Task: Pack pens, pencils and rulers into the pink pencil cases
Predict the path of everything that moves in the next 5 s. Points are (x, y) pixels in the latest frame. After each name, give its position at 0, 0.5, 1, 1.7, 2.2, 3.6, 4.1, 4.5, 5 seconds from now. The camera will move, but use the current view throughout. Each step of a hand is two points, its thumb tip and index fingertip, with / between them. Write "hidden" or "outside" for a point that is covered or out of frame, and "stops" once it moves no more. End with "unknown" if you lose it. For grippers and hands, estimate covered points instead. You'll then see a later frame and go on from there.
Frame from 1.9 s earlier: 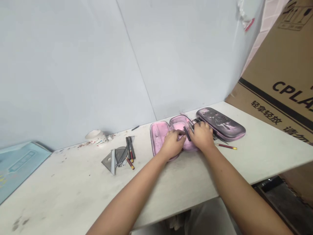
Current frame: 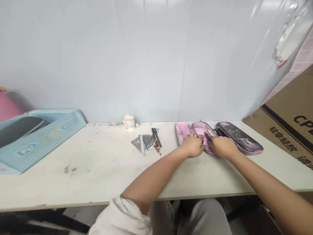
red and black pencil: (156, 143) (156, 143) (161, 143) (175, 143) (173, 142) (171, 145) (167, 141) stops
small white pencil sharpener: (137, 124) (137, 124) (137, 124) (145, 126) (151, 128) (164, 142) (160, 138) stops
left hand: (206, 147)/(201, 143) (150, 138)/(154, 137) (152, 141)/(153, 139) (143, 128)/(144, 129) (152, 130)/(152, 127) (168, 145)/(169, 142) (165, 140)/(165, 140) (163, 144)/(163, 142) (166, 141)/(165, 141)
right hand: (209, 142)/(212, 142) (166, 144)/(168, 144) (163, 147)/(166, 147) (173, 143)/(171, 143) (173, 142)/(171, 142) (174, 146)/(172, 146) (171, 144)/(169, 144) (165, 142)/(169, 151) (169, 144)/(170, 150)

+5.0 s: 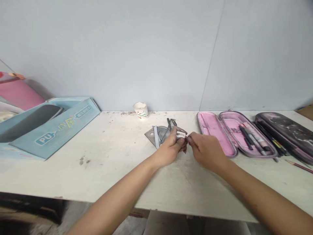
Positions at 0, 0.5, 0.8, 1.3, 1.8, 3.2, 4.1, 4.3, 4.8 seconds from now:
red and black pencil: (187, 137) (186, 133) (188, 138) (186, 136) (187, 137) (183, 137) (220, 125) (239, 131) (243, 142)
small white pencil sharpener: (180, 134) (178, 132) (181, 135) (179, 134) (180, 135) (179, 136) (215, 133) (236, 136) (159, 129)
left hand: (188, 138)/(186, 136) (186, 133)/(184, 134) (187, 139)/(186, 136) (187, 137)/(184, 135) (186, 139)/(186, 136) (187, 139)/(186, 135) (218, 137)/(213, 132) (238, 141)/(230, 137) (168, 130)/(166, 129)
right hand: (191, 140)/(192, 147) (192, 138)/(190, 140) (189, 137)/(192, 147) (190, 137)/(190, 142) (190, 140)/(190, 144) (191, 139)/(186, 136) (225, 128)/(222, 125) (242, 133)/(243, 131) (187, 125)/(188, 125)

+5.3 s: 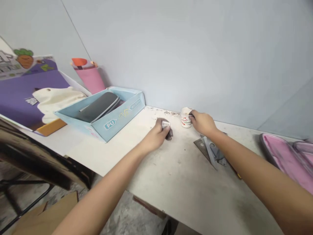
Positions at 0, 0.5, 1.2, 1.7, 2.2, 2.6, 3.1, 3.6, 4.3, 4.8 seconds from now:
short red pencil with eraser: (237, 172) (237, 172) (237, 172) (237, 172) (237, 172) (237, 172) (273, 157) outside outside outside
small white pencil sharpener: (166, 124) (196, 122) (241, 119) outside outside outside stops
white patterned paper cup: (186, 117) (181, 125) (191, 113) stops
black pen with silver clip: (236, 140) (236, 140) (236, 140) (236, 140) (236, 140) (236, 140) (236, 140) (236, 140) (236, 140) (246, 141)
left hand: (172, 125)/(169, 125) (178, 119)/(176, 115) (245, 124)/(246, 117) outside (265, 120)/(264, 119) (238, 150)/(232, 151) (288, 162)/(272, 163) outside (236, 145)/(234, 145) (232, 145)/(244, 135)
right hand: (191, 118)/(191, 116) (185, 129)/(186, 128) (245, 126)/(241, 119) outside (297, 141)/(288, 139) (233, 164)/(232, 160) (288, 171)/(284, 169) outside (283, 162)/(280, 160) (268, 147)/(264, 147)

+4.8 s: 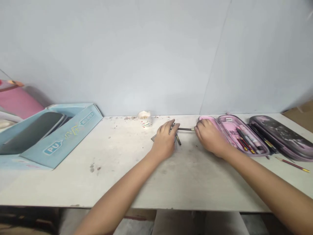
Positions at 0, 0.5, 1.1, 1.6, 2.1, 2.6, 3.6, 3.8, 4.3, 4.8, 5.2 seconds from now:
black pen with silver clip: (185, 129) (209, 139) (221, 131) (241, 131) (250, 138) (248, 139) (244, 139) stops
slim black pen: (178, 138) (178, 138) (178, 138) (178, 138) (178, 138) (178, 138) (196, 122) (222, 122) (234, 130) (234, 134) (234, 134)
left hand: (173, 136)/(180, 126) (189, 143)/(194, 142) (219, 137)/(215, 132) (224, 131)/(226, 131) (243, 138)/(246, 135) (211, 133)/(212, 128) (198, 133)/(199, 129) (226, 135)/(225, 131) (228, 137)/(227, 132) (168, 136)/(164, 131) (162, 140)/(151, 135)
right hand: (195, 130)/(196, 131) (221, 138)/(223, 144) (241, 137)/(238, 134) (272, 139)/(262, 136) (277, 145)/(269, 143) (244, 135)/(241, 135) (204, 131)/(205, 131) (231, 133)/(232, 133) (241, 137)/(241, 134) (179, 148)/(179, 143) (163, 151)/(164, 146)

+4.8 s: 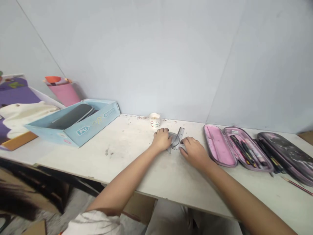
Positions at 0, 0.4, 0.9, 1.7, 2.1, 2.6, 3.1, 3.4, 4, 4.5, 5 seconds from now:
large grey set square: (164, 138) (164, 138) (184, 125) (214, 135) (213, 138) (215, 141) stops
grey protractor: (174, 139) (174, 139) (174, 139) (174, 139) (174, 139) (174, 139) (174, 139) (175, 137) (217, 141) (217, 144) (220, 147)
straight grey ruler: (179, 136) (179, 136) (179, 136) (179, 136) (179, 136) (179, 136) (179, 136) (179, 136) (179, 136) (179, 136) (174, 131)
left hand: (173, 137)/(169, 132) (167, 139)/(158, 134) (185, 129)/(183, 120) (213, 143)/(211, 136) (184, 136)/(181, 128) (169, 142)/(168, 136) (173, 147)/(171, 139) (173, 146)/(173, 138) (220, 153)/(218, 139) (204, 145)/(204, 137) (179, 135)/(178, 129)
right hand: (181, 148)/(182, 144) (167, 149)/(168, 145) (190, 137)/(188, 134) (220, 144)/(215, 144) (218, 145)/(216, 146) (183, 141)/(185, 145) (178, 130)/(177, 132) (175, 137)/(174, 133) (223, 140)/(221, 131) (216, 137)/(212, 132) (178, 127)/(174, 128)

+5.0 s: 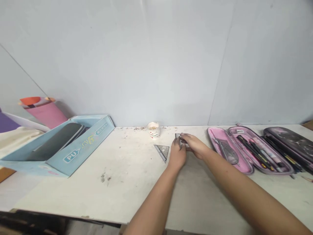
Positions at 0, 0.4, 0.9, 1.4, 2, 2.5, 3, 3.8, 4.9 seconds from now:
open pink pencil case: (246, 150) (246, 150) (246, 150) (246, 150) (246, 150) (246, 150) (246, 150) (246, 150) (227, 156)
straight grey ruler: (178, 139) (179, 141) (189, 148) (208, 133) (231, 146) (229, 148) stops
small grey set square: (163, 151) (163, 151) (163, 151) (163, 151) (163, 151) (163, 151) (168, 151) (229, 137) (238, 173)
left hand: (183, 144)/(181, 136) (184, 149)/(183, 138) (187, 150)/(180, 139) (213, 153)/(207, 134) (224, 153)/(224, 137) (160, 140)/(157, 135) (162, 143)/(164, 140) (210, 155)/(219, 144) (226, 184)/(230, 180)
right hand: (181, 135)/(177, 136) (180, 138)/(179, 139) (193, 132)/(188, 135) (212, 144)/(205, 133) (230, 148)/(224, 146) (198, 149)/(193, 146) (166, 138)/(165, 139) (224, 137)/(222, 130) (256, 143)/(248, 138)

